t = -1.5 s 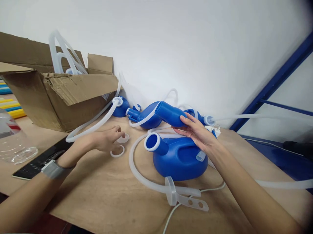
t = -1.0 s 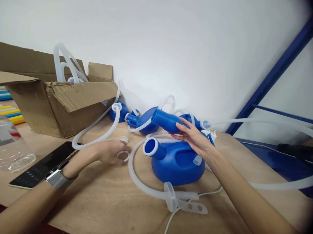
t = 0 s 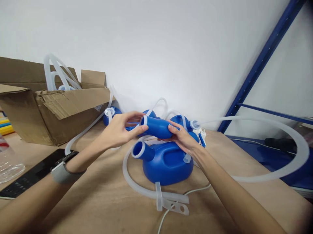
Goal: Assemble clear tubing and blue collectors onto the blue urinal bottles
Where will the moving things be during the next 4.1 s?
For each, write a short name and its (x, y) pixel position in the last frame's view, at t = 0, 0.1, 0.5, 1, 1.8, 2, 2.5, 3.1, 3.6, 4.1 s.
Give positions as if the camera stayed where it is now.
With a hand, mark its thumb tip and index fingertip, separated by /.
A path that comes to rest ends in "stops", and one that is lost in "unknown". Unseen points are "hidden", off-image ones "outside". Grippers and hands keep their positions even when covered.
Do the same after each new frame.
blue collector with handle: (158, 127) (155, 132) (154, 129) (155, 130) (155, 132) (156, 131) (160, 127) (166, 129) (163, 125) (168, 124)
white plastic ring: (144, 123) (139, 130) (139, 127) (139, 128) (142, 130) hidden hidden hidden hidden hidden
translucent collector cap: (116, 145) (116, 145) (116, 145) (121, 140) (134, 128) (140, 124) (143, 117) (153, 123) (142, 124) (145, 129)
left hand: (149, 124)/(147, 116) (148, 112)/(151, 114) (131, 113)/(137, 113) unknown
right hand: (165, 125)/(158, 121) (163, 128)/(157, 122) (161, 126)/(157, 121) (161, 127)/(157, 120) (160, 138)/(159, 121) (159, 142)/(163, 124) (156, 140)/(159, 124) (178, 109)/(170, 116) (166, 106)/(166, 113) (172, 113)/(177, 122)

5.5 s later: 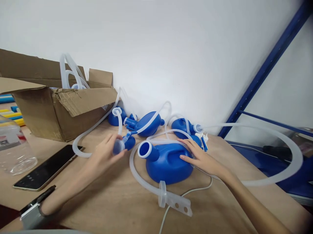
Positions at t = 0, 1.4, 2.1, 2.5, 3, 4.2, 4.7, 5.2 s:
blue collector with handle: (127, 142) (122, 131) (161, 111) (171, 118) (156, 101) (146, 93) (157, 102) (156, 102)
translucent collector cap: (118, 146) (105, 145) (136, 98) (146, 114) (131, 93) (123, 89) (136, 100) (134, 99)
clear tube with cap: (137, 177) (162, 140) (173, 149) (171, 147) (177, 151) (179, 151) (177, 153) (177, 153)
metal hose clamp: hidden hidden hidden hidden hidden (176, 98) (178, 109) (176, 110)
left hand: (125, 147)/(121, 140) (122, 143)/(113, 131) (154, 101)/(154, 93) (160, 116)/(161, 110) (145, 92)/(145, 91) (146, 91)/(134, 85) (157, 102)/(147, 92) (156, 103)/(145, 92)
right hand: (181, 157)/(176, 140) (184, 154)/(186, 157) (175, 124)/(174, 125) (176, 123)/(178, 128) (177, 114)/(178, 111) (183, 106)/(176, 105) (180, 110)/(172, 115) (177, 113)/(170, 116)

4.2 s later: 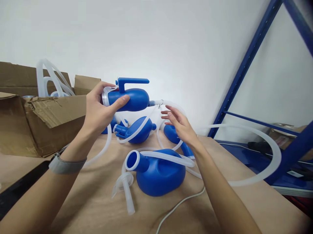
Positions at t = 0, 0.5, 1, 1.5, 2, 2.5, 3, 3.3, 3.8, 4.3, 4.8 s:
blue collector with handle: (131, 99) (142, 108) (141, 108) (144, 109) (144, 111) (140, 111) (155, 138) (149, 145) (151, 139) stops
translucent collector cap: (106, 96) (119, 107) (117, 106) (120, 109) (122, 111) (117, 109) (143, 145) (137, 149) (144, 134) stops
blue urinal bottle: (160, 172) (160, 172) (160, 172) (160, 172) (160, 172) (160, 172) (160, 172) (160, 172) (154, 188) (155, 179) (154, 185)
clear tube with cap: (169, 157) (166, 160) (166, 160) (165, 160) (165, 159) (164, 159) (169, 158) (167, 159) (158, 181) (160, 176) (160, 183)
metal hose clamp: (161, 103) (164, 114) (163, 115) (163, 116) (161, 116) (158, 117) hidden hidden hidden hidden hidden
left hand: (130, 97)/(118, 91) (141, 108)/(131, 98) (141, 109)/(130, 98) (145, 112)/(133, 100) (144, 112)/(133, 102) (140, 112)/(132, 100) (123, 160)/(128, 161) (119, 197)/(132, 172) (108, 165)/(112, 144) (103, 166)/(116, 142) (133, 176)/(139, 144)
right hand: (169, 110)/(164, 110) (166, 115)/(160, 120) (164, 118)/(157, 121) (160, 118)/(158, 122) (158, 119)/(154, 124) (167, 121)/(172, 103) (170, 126)/(169, 128) (163, 139)/(163, 137) (156, 169)/(153, 157) (161, 159)/(164, 159) (153, 167)/(161, 162)

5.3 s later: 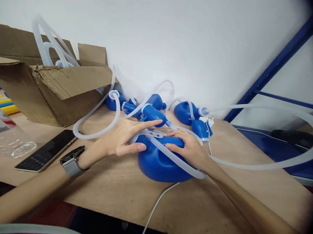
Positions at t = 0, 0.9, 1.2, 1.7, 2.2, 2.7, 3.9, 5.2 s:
left hand: (147, 150)/(162, 122) (145, 140)/(144, 116) (144, 137)/(143, 115) (149, 132)/(151, 128) (151, 131)/(151, 131) (151, 132)/(156, 128) (147, 135)/(149, 133) (144, 133)/(150, 121)
right hand: (163, 142)/(165, 138) (169, 142)/(168, 139) (169, 142)/(165, 139) (169, 141)/(168, 138) (170, 141)/(168, 138) (171, 142)/(167, 137) (170, 143)/(171, 146) (177, 161)/(170, 131)

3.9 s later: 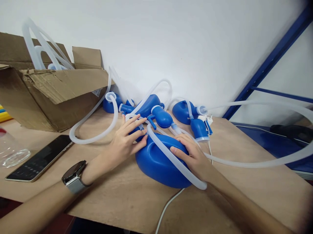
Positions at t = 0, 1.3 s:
left hand: (146, 136)/(147, 135) (142, 134)/(147, 122)
right hand: (169, 145)/(170, 147) (177, 164)/(169, 132)

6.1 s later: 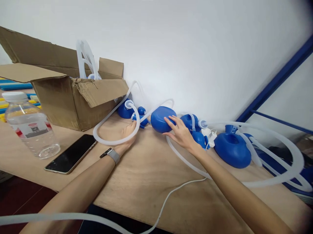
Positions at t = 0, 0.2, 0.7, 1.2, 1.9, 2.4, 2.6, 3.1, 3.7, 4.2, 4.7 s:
blue urinal bottle: (163, 120) (174, 122) (181, 138) (174, 149) (172, 148) (173, 159) (175, 160) (176, 162) (183, 163) (188, 165) (189, 169)
clear tube with cap: (154, 109) (155, 105) (160, 122) (160, 125) (154, 116) (153, 111) (156, 113) (160, 114) (162, 113) (166, 106) (173, 124)
blue collector with handle: hidden (140, 121) (147, 120) (146, 121) hidden hidden hidden hidden (154, 126) stops
right hand: (165, 133)/(163, 118) (180, 135)/(188, 116) (201, 140)/(198, 137) (187, 164)/(193, 150) (174, 140)/(173, 130) (180, 150)/(173, 136) (182, 153)/(175, 137) (183, 155)/(177, 139) (189, 156)/(181, 141) (196, 158)/(187, 143) (194, 160)/(185, 146)

